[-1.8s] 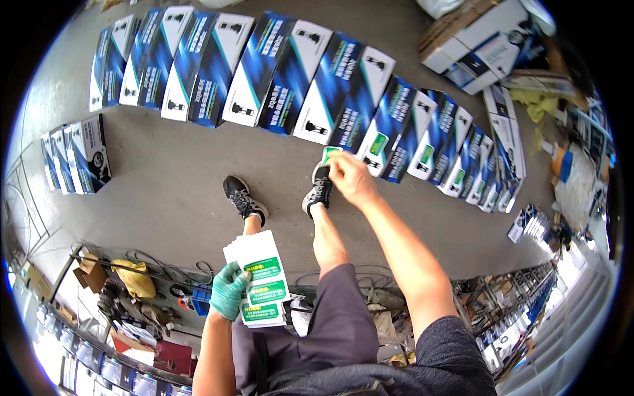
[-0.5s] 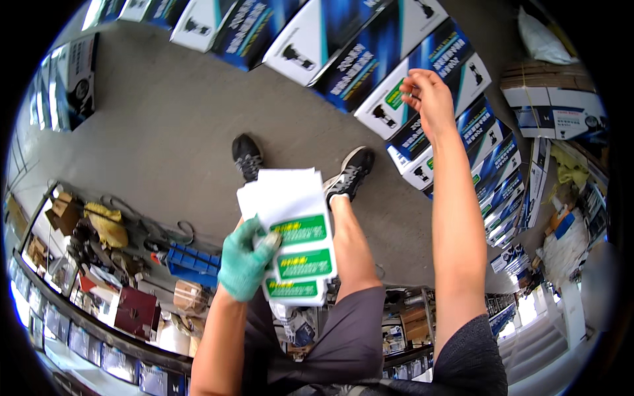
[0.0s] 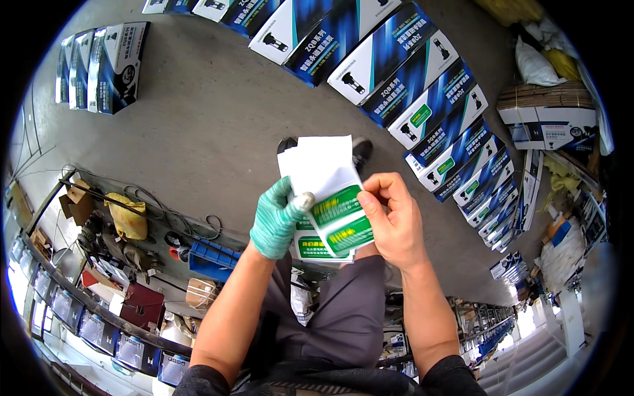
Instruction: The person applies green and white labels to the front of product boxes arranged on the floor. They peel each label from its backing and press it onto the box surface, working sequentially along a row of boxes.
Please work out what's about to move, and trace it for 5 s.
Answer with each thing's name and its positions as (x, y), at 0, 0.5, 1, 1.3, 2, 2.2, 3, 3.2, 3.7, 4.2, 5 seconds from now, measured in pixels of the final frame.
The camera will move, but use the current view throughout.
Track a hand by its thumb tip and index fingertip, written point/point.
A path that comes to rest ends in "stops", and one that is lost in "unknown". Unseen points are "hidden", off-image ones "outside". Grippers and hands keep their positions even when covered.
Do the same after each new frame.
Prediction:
stack of label sheets: (322, 198) (330, 164) (317, 126) (299, 119) (285, 116) (291, 114) (274, 91) (267, 89) (260, 84) (263, 97) (238, 106)
green and white label: (337, 206) (340, 191) (323, 151) (302, 139) (358, 65) stops
green and white label: (351, 236) (366, 210) (344, 169) (319, 158) (305, 145) (311, 143) (306, 107) (290, 108) (279, 106) (256, 74) (277, 27)
left hand: (312, 196)/(312, 178) (323, 158)/(322, 157) (315, 122)/(316, 126) (297, 111)/(300, 117) (288, 118)/(286, 118) (294, 116)/(292, 116) (268, 84)/(271, 87) (267, 86)/(271, 87) (265, 83)/(269, 86) (255, 84)/(260, 87) (232, 94)/(235, 98)
right hand: (359, 199)/(366, 188) (361, 179)/(346, 146) (344, 141)/(338, 131) (327, 136)/(319, 125) (370, 63)/(368, 59) (370, 60)/(368, 47) (312, 107)/(305, 84) (296, 96)/(281, 80) (289, 89)/(274, 85) (272, 67)/(262, 60) (287, 19)/(281, 14)

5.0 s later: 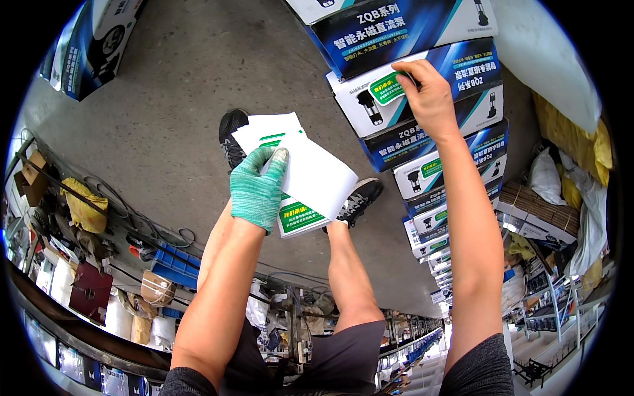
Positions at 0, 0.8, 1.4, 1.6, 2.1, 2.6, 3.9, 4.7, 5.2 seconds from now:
stack of label sheets: (289, 173) (285, 152) (266, 165) (242, 153) (345, 59) (280, 64) (244, 60) (246, 66) (253, 77)
green and white label: hidden hidden (272, 131) (266, 133) (384, 24) (310, 44) (263, 29) (266, 37) (272, 40)
green and white label: hidden hidden (280, 215) (249, 254) (364, 121) (290, 103) hidden hidden hidden
green and white label: hidden hidden (267, 275) (234, 314) (317, 236) (276, 167) (245, 120) (246, 127) (250, 146)
white backing sheet: hidden hidden (271, 204) (247, 229) (362, 101) (294, 92) (252, 81) (252, 91) (260, 101)
left hand: (286, 154)/(283, 153) (283, 141)/(282, 138) (271, 187)/(262, 134) (163, 186)/(178, 71) (296, 42)/outside (251, 60)/(247, 22) (255, 72)/(264, 64) (263, 87)/(265, 71) (270, 89)/(270, 79)
right hand: (400, 77)/(396, 65) (338, 149)/(348, 153) (327, 201)/(325, 172) (270, 267)/(280, 179) (410, 130)/(414, 101) (355, 92)/(344, 97) (253, 50)/(263, 25) (254, 55)/(261, 37) (267, 34)/(273, 31)

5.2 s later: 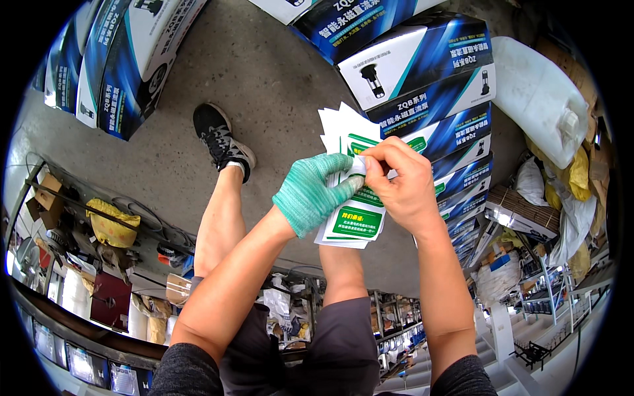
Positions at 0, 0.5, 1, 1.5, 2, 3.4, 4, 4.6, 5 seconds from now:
stack of label sheets: (352, 178) (309, 164) (319, 165) (326, 158) (322, 143) (283, 118) (273, 123) (245, 124) (247, 115)
green and white label: (361, 151) (432, 80) (396, 60) (386, 68) (393, 64) stops
green and white label: hidden (316, 158) (326, 161) (336, 154) (332, 142) (307, 149) (293, 146) (264, 134) outside
green and white label: (357, 223) (320, 188) (327, 192) (334, 188) (334, 178) (331, 168) (313, 167) (279, 141) (283, 140)
white backing sheet: (359, 196) (316, 158) (325, 160) (334, 154) (330, 141) (299, 136) (288, 131) (254, 118) (256, 121)
left hand: (359, 184)/(350, 166) (304, 153)/(289, 144) (312, 156)/(300, 146) (318, 150)/(314, 141) (310, 137)/(308, 124) (279, 127)/(288, 125) (266, 116)/(279, 126) (242, 111)/(256, 110) (223, 109)/(232, 110)
right hand: (367, 161)/(369, 157) (438, 98)/(435, 86) (396, 70)/(396, 64) (418, 64)/(405, 54) (355, 130)/(362, 117) (317, 131)/(306, 113) (311, 125)/(291, 112) (256, 99)/(238, 85) outside

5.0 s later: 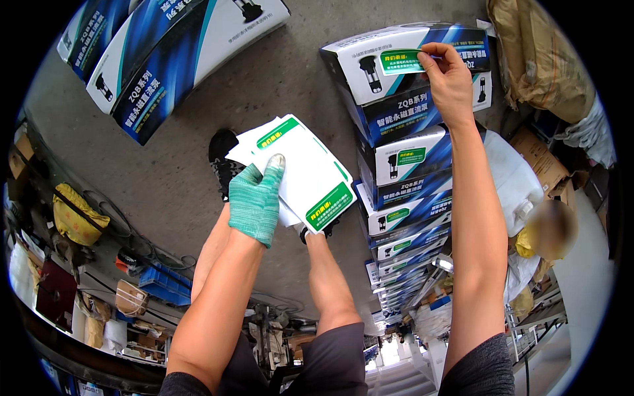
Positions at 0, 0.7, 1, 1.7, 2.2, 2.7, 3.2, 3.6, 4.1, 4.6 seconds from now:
stack of label sheets: (299, 173) (304, 169) (281, 151) (46, 161) hidden (42, 98) (75, 104) (141, 126) (135, 122) (127, 124)
green and white label: (329, 206) (331, 208) (308, 211) hidden hidden hidden (32, 133) hidden outside outside
white backing sheet: (307, 181) (311, 180) (293, 174) (66, 215) (24, 139) (40, 111) (77, 109) (141, 152) (127, 155) (118, 156)
left hand: (280, 161)/(281, 161) (286, 157)/(290, 160) (264, 154)/(269, 148) (32, 163)/(69, 137) (63, 79)/(90, 76) (61, 88)/(78, 91) (93, 101)/(106, 105) (135, 137)/(142, 140) (124, 127)/(141, 137) (117, 124)/(133, 138)
right hand: (419, 54)/(420, 49) (396, 57)/(382, 55) (341, 94)/(332, 99) (125, 328)/(102, 199) unknown

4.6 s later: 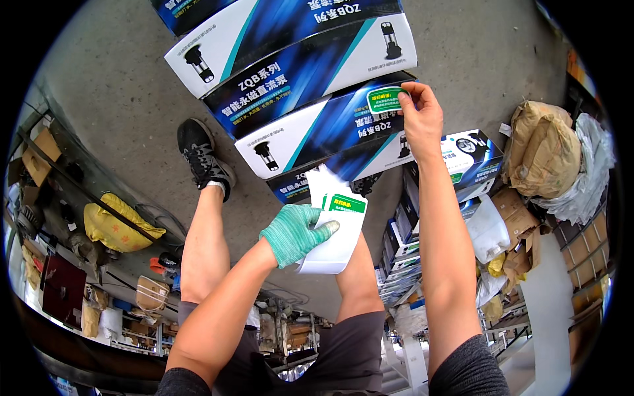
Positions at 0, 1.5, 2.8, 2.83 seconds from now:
stack of label sheets: (332, 220) (310, 171) (303, 170) (302, 167)
white backing sheet: (332, 244) (398, 143) hidden hidden
left hand: (337, 225)/(329, 226) (298, 187)/(298, 179) (281, 162)/(278, 135) (279, 162)/(281, 139)
right hand: (400, 94)/(401, 87) (404, 154)/(409, 148) (359, 163)/(347, 161) (357, 163)/(345, 162)

